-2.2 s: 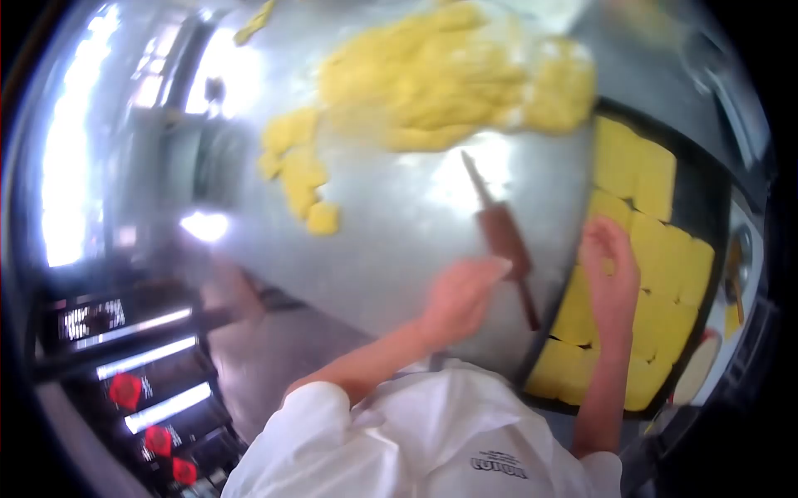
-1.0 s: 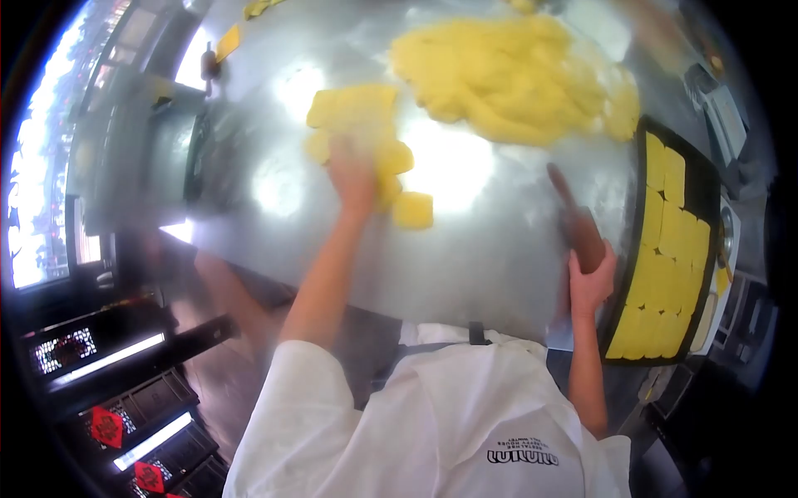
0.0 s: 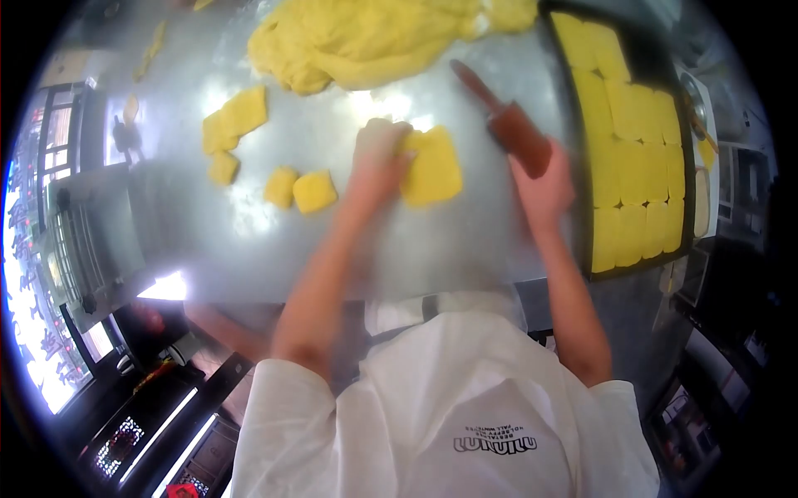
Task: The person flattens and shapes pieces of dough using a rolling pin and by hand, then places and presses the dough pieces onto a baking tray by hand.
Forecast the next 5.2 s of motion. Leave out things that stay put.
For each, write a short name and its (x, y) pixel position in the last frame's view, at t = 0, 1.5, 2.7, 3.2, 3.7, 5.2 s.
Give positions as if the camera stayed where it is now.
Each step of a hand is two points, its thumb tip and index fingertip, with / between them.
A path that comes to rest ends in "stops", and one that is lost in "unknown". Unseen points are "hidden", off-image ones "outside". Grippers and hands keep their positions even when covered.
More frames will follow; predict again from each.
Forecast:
wooden rolling pin: (519, 139) (509, 133) (481, 139) (539, 130) (539, 131) (498, 205)
flat square of yellow dough: (428, 166) (434, 165) (430, 173) (436, 175) (473, 196) (459, 200)
left hand: (408, 152)/(404, 127) (462, 153)/(430, 111) (391, 129)/(381, 114) (435, 154)/(424, 142) (464, 236)/(478, 215) (446, 203)/(422, 173)
right hand: (515, 158)/(547, 136) (510, 161)/(536, 130) (507, 131)/(509, 116) (564, 146)/(563, 142) (559, 146)/(562, 142) (507, 228)/(504, 211)

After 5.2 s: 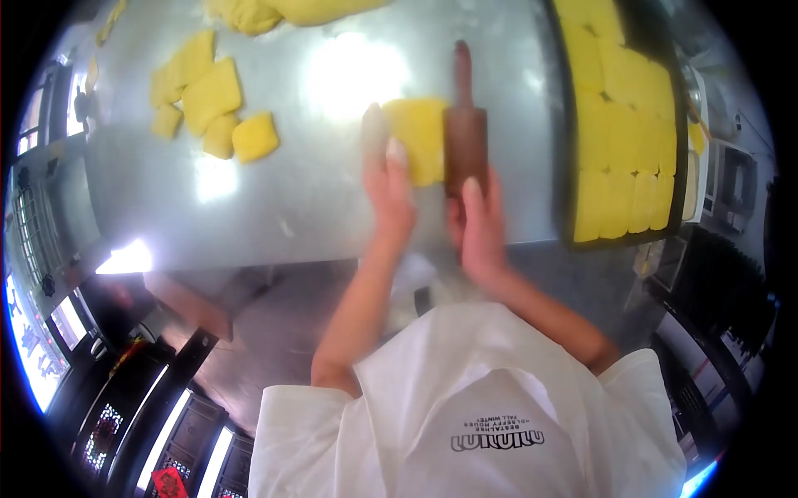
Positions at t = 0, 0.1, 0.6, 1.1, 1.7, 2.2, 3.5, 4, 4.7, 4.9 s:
wooden rolling pin: (465, 149) (469, 151) (508, 113) (425, 129) (442, 179) (506, 107) (510, 103) stops
flat square of yellow dough: (416, 141) (417, 142) (432, 133) (424, 143) stops
left hand: (399, 143)/(373, 110) (392, 146)/(368, 116) (470, 142)/(431, 92) (369, 114)/(349, 136) (370, 159)/(353, 180) (434, 203)/(440, 136) (436, 230)/(436, 177) (454, 196)/(442, 133) (447, 167)/(442, 113) (427, 165)/(428, 117)
right hand: (475, 178)/(473, 160) (479, 180)/(477, 163) (507, 149)/(533, 117) (457, 136)/(460, 91) (457, 206)/(469, 138) (516, 129)/(534, 115) (521, 127)/(535, 118) (525, 121)/(531, 119) (475, 158)/(480, 132) (479, 142)/(486, 116)

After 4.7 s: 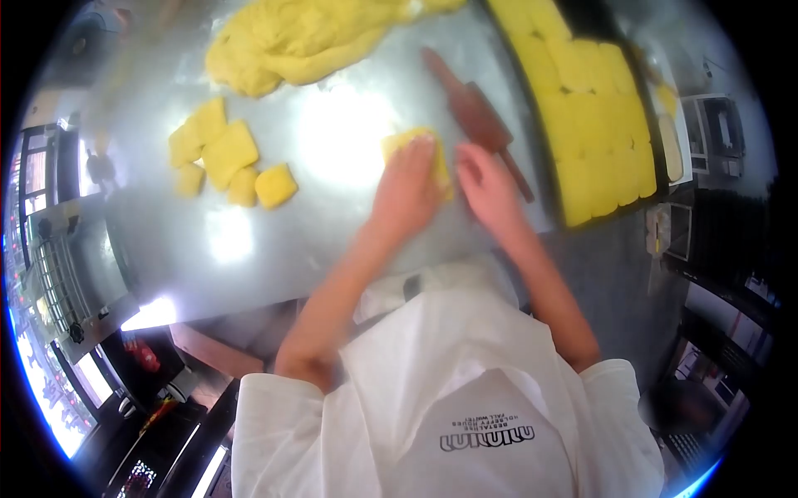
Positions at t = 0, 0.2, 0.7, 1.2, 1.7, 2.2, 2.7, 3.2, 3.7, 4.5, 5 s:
flat square of yellow dough: (419, 166) (418, 167) (416, 167) (418, 169) (421, 174) (479, 208) (541, 145) (564, 36) (573, 23) stops
left hand: (441, 182)/(427, 139) (424, 184)/(417, 144) (439, 191)/(425, 147) (398, 133)/(396, 118) (425, 149)/(413, 141) (503, 235)/(500, 221) (515, 81)/(526, 106) (568, 11)/(561, 10) (575, 2)/outside (573, 2)/outside outside
right hand: (462, 170)/(461, 148) (462, 156)/(464, 134) (447, 142)/(446, 130) (477, 167)/(474, 148) (480, 190)/(474, 174) (515, 190)/(483, 197) (581, 119)/(545, 110) (592, 46)/(586, 49) (595, 28)/(592, 33) (596, 18)/(592, 18) (592, 18)/(586, 18)

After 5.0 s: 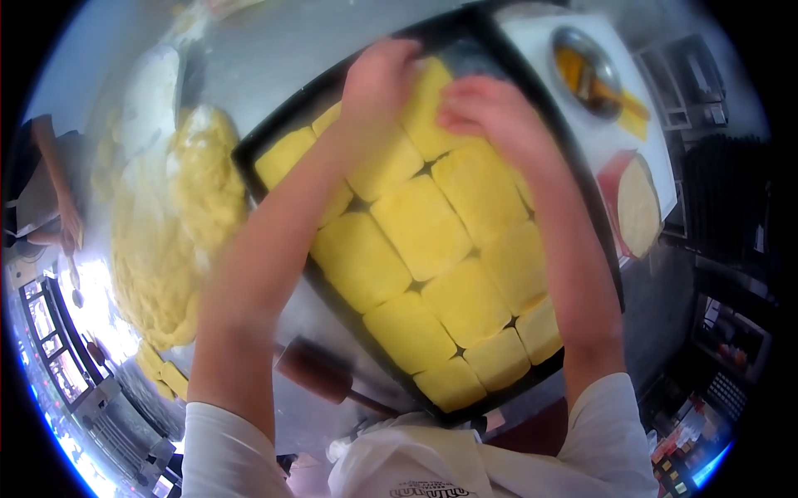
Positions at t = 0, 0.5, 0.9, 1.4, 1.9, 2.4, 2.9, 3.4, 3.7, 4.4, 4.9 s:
wooden rolling pin: (314, 370) (314, 370) (314, 370) (314, 370) (314, 370) (314, 370) (314, 370) (314, 370) (314, 370) (309, 368) (328, 353)
flat square of yellow dough: (177, 382) (177, 382) (177, 382) (177, 382) (177, 382) (177, 382) (177, 382) (177, 382) (177, 382) (177, 382) (169, 400)
left hand: (417, 62)/(413, 45) (443, 155)/(411, 95) (451, 148)/(413, 90) (447, 145)/(415, 89) (455, 134)/(430, 82) (453, 198)/(440, 138) (446, 199)/(438, 144) (384, 381)/(391, 364) (338, 417)/(328, 403) (177, 388)/(174, 387) (166, 399)/(161, 396)
right hand: (454, 99)/(447, 95) (427, 63)/(430, 52) (428, 63)/(431, 53) (425, 56)/(424, 47) (454, 46)/(441, 34) (486, 102)/(474, 77) (493, 103)/(476, 77) (499, 85)/(493, 68) (479, 82)/(468, 78) (306, 399)/(296, 367) (318, 382)/(331, 361)

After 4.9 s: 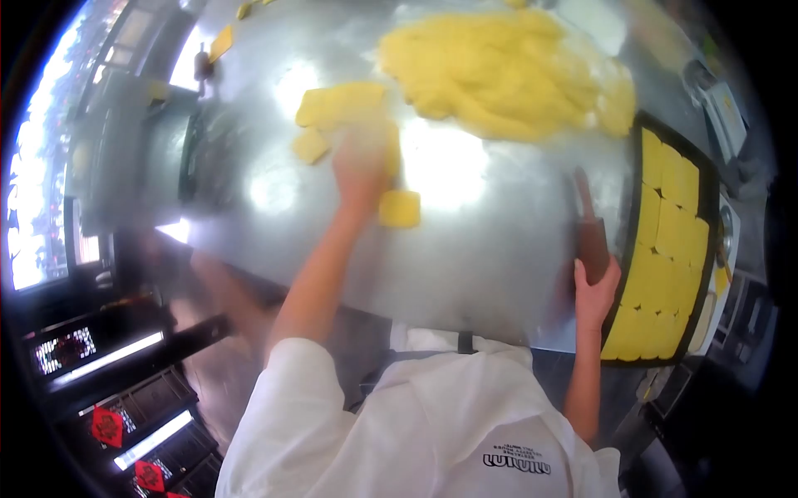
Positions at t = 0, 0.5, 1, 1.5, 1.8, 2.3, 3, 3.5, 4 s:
wooden rolling pin: (591, 249) (590, 253) (563, 240) (590, 245) (593, 239) (587, 239) (584, 264) (593, 246) (598, 239)
flat square of yellow dough: (374, 149) (529, 235) (529, 235) (531, 237) (532, 228) (521, 234) stops
left hand: (380, 143)/(374, 135) (490, 245)/(481, 213) (502, 220)/(488, 190) (545, 226)/(535, 183) (560, 240)/(545, 191) (567, 118)/(565, 77) (616, 39)/(601, 15) (450, 60)/(423, 28) (372, 99)/(349, 76)
right hand: (581, 262)/(608, 252) (582, 270)/(594, 261) (556, 260)/(565, 245) (587, 267)/(603, 251) (586, 260)/(605, 242) (584, 265)/(614, 242) (576, 274)/(607, 260) (584, 258)/(613, 247) (586, 255)/(616, 242)

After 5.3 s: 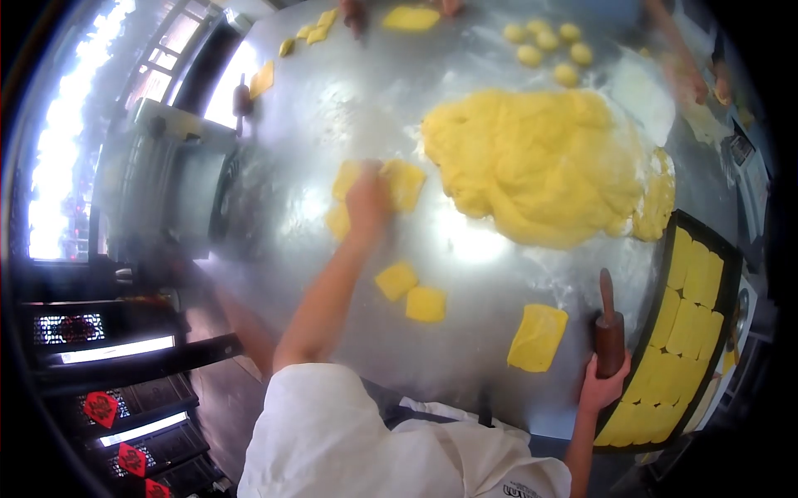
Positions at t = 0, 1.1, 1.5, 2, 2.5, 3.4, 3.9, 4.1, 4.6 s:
flat square of yellow dough: (537, 337) (537, 337) (537, 337) (537, 337) (537, 337) (538, 355) (544, 382) stops
white tray of flour: (641, 97) (648, 100) (643, 94) (637, 98) (642, 101) (656, 109) stops
left hand: (384, 176)/(377, 170) (629, 85)/(618, 76) (617, 52)/(612, 53) (611, 58)/(608, 56) (557, 276)/(568, 257) (550, 349)/(550, 336) (531, 413)/(546, 404) (549, 373)/(560, 354) (559, 369)/(573, 340)

